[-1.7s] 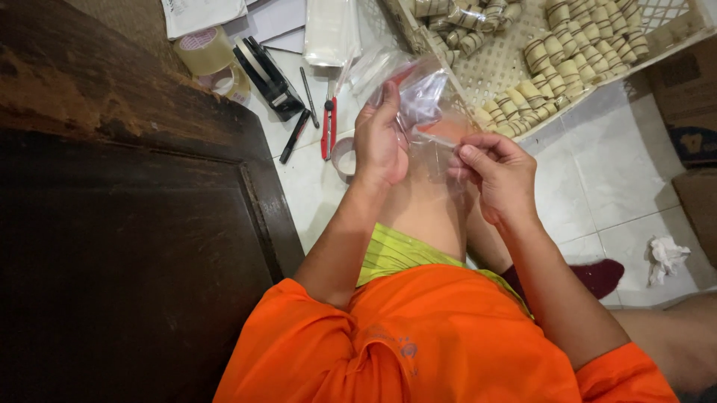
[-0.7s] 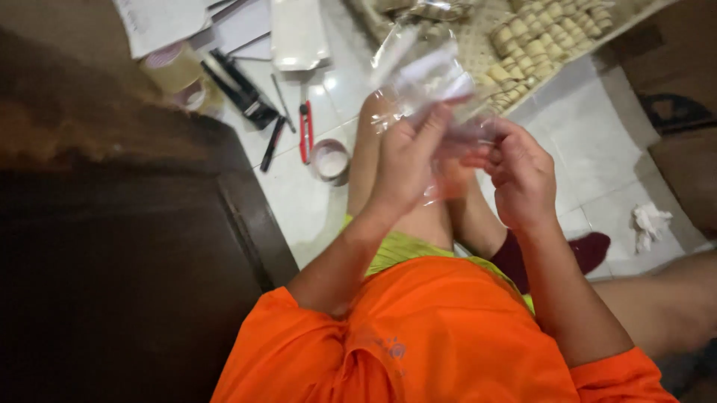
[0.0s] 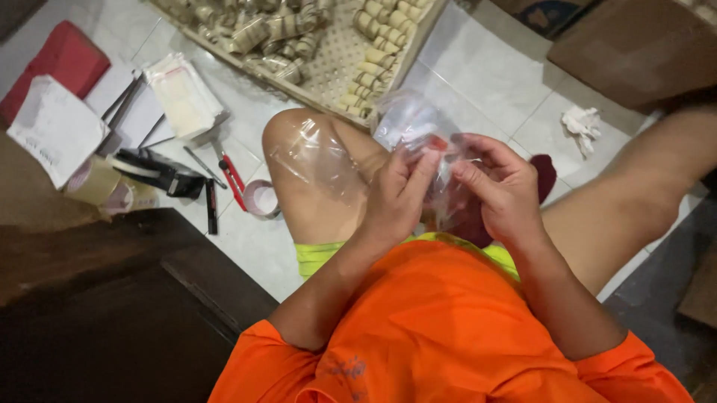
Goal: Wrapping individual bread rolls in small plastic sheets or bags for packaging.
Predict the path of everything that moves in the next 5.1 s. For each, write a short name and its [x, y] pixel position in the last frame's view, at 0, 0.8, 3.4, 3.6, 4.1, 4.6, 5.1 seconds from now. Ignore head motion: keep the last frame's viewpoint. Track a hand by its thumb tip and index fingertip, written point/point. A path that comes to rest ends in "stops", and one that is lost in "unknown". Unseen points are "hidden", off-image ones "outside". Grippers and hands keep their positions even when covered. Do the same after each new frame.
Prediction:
bunch of clear plastic bags: [423, 146] [488, 151] [553, 154] [538, 145] [528, 142] [568, 190] [571, 201]
clear plastic bag: hidden hidden hidden hidden [616, 251] [668, 225] [668, 225]
left hand: [433, 154]/[441, 157] [491, 191]/[483, 164] [539, 192]/[539, 160] [534, 182]/[532, 151] [512, 143]/[514, 140] [550, 197]/[553, 195] [555, 215]/[555, 202]
right hand: [455, 165]/[461, 147] [494, 167]/[496, 163] unknown

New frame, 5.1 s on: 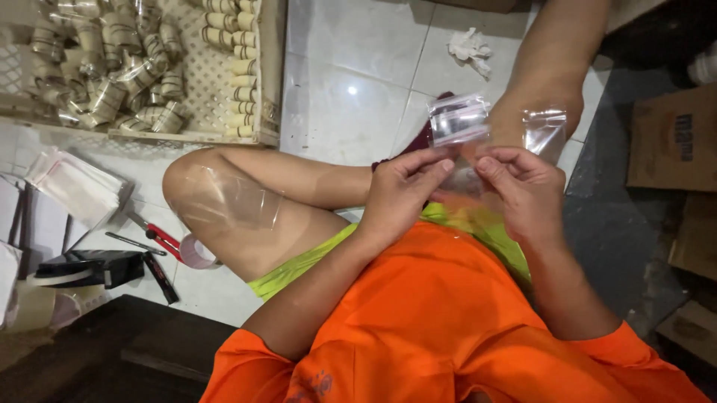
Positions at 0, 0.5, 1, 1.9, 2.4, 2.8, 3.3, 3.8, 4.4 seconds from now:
bunch of clear plastic bags: [462, 143] [457, 149] [466, 167] [484, 177] [467, 142] [444, 118] [430, 124] [430, 116] [467, 150]
left hand: [448, 167]/[447, 152] [446, 176]/[444, 155] [454, 192]/[462, 165] [454, 210]/[477, 166] [444, 188]/[446, 150] [432, 165]/[424, 132] [427, 164]/[417, 137] [429, 155]/[418, 135] [457, 190]/[455, 169]
right hand: [484, 158]/[488, 149] [482, 156]/[506, 124] [469, 152]/[475, 153] [524, 142]/[523, 137] unknown

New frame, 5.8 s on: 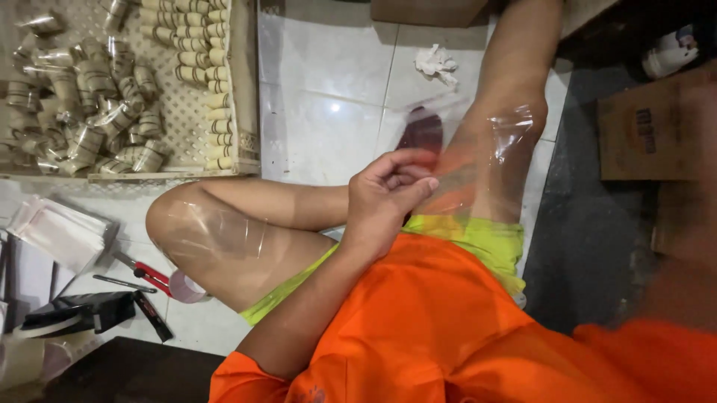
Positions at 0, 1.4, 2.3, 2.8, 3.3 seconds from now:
bunch of clear plastic bags: [439, 151] [396, 153] [417, 190] [434, 199] [438, 201]
left hand: [432, 187]/[427, 158] [403, 176]/[404, 172] [411, 210]/[415, 182] [417, 214]/[421, 185] [414, 217]/[420, 181]
right hand: [612, 130]/[614, 106] [474, 198]/[489, 165] [414, 184]/[406, 177] [459, 177]/[448, 164] [569, 76]/[563, 71]

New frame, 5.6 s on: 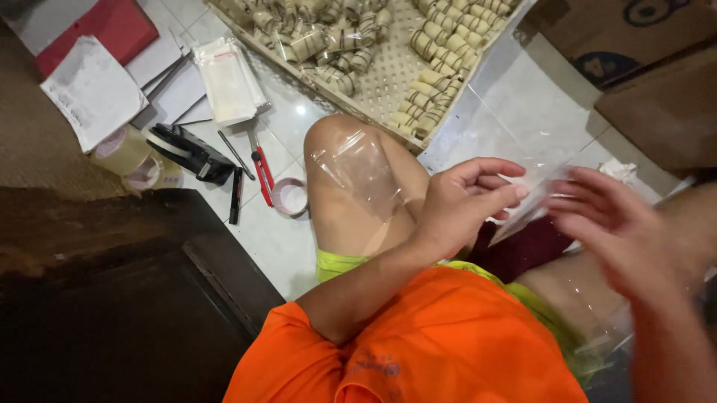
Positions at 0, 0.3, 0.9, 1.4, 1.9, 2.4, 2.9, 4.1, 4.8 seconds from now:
bunch of clear plastic bags: [527, 204] [396, 158] hidden hidden hidden hidden hidden hidden hidden
clear plastic bag: hidden hidden hidden hidden [296, 86] [321, 81] [359, 106] [371, 115] [387, 128]
striped bread roll: hidden hidden hidden hidden [409, 44] [411, 40] [438, 83] [404, 125] [396, 128]
left hand: [517, 195]/[520, 175] [385, 135]/[384, 121] [216, 102]/[223, 96] [227, 95]/[231, 91] [287, 85]/[291, 77] [320, 83]/[335, 71] [355, 101]/[369, 89] [369, 102]/[387, 85] [383, 120]/[394, 108]
right hand: [575, 232]/[582, 177] [441, 129]/[440, 116] [339, 51]/[338, 43] [424, 27]/[421, 17] [419, 54]/[412, 30] [440, 42]/[423, 24] [450, 93]/[434, 51] [411, 127]/[422, 117] [456, 109]/[457, 88]

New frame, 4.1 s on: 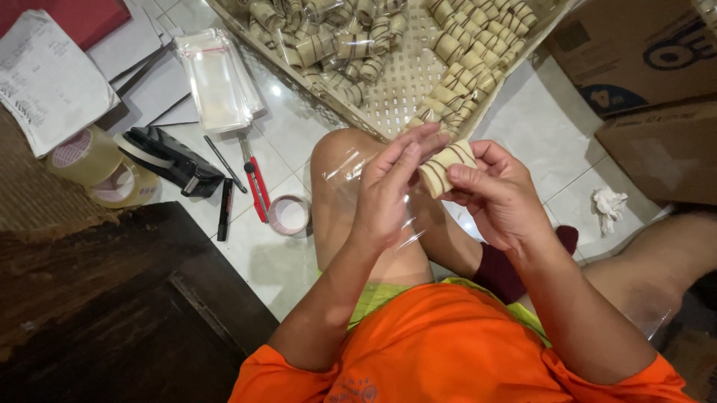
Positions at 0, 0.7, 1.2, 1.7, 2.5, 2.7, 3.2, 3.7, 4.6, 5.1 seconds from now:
clear plastic bag: [414, 157] [426, 168] [437, 173] [439, 174] [440, 175] [439, 175] [436, 170] [427, 179] hidden hidden
striped bread roll: [447, 168] [437, 169] [433, 179] [435, 175] [436, 179] [436, 179] [435, 170] [427, 179] hidden hidden
left hand: [415, 144]/[433, 122] [426, 162]/[432, 144] [435, 165]/[437, 158] [449, 180]/[447, 156] [434, 165]/[434, 154] [430, 163]/[432, 155] [447, 180]/[439, 152] [382, 148]/[386, 175] [280, 144]/[292, 137] [299, 128]/[305, 115]
right hand: [454, 170]/[461, 155] [508, 157]/[509, 133] [447, 182]/[460, 181] [438, 181]/[448, 146] [443, 191]/[453, 162] [439, 184]/[449, 158] [448, 170]/[454, 121] [436, 190]/[432, 164] [399, 151]/[407, 134] [334, 65]/[341, 65]

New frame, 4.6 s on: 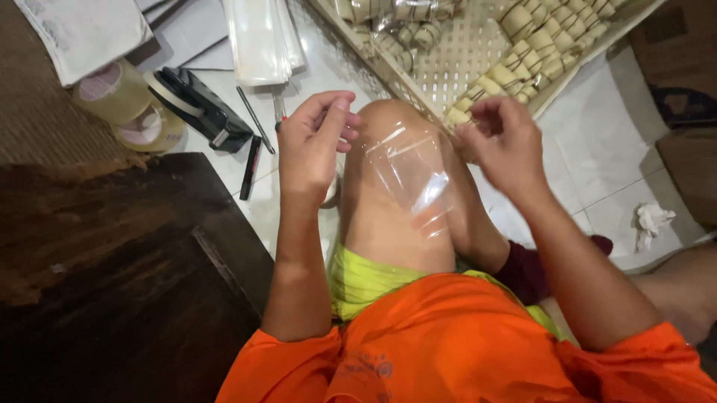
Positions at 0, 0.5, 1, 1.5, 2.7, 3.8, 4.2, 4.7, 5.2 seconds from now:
clear plastic bag: hidden [365, 82] [419, 69] [405, 72] [498, 155] [570, 256] [575, 256] [580, 246] [581, 279]
striped bread roll: hidden hidden hidden [507, 14] [607, 140] [582, 253] [578, 255] [576, 263] [581, 280]
left hand: [342, 105]/[352, 98] [365, 89]/[370, 75] [413, 70]/[415, 54] [395, 64]/[405, 65] [496, 143]/[514, 135] [578, 239]/[590, 223] [581, 243]/[582, 226] [590, 257]/[577, 233] [586, 261]/[572, 253]
right hand: [462, 131]/[474, 112] [400, 21]/[407, 21] [487, 40]/[488, 26] [518, 30]/outside [592, 172]/[600, 115] [617, 282]/[654, 199] [602, 279]/[666, 242] [581, 290]/[643, 250] [598, 288]/[612, 291]

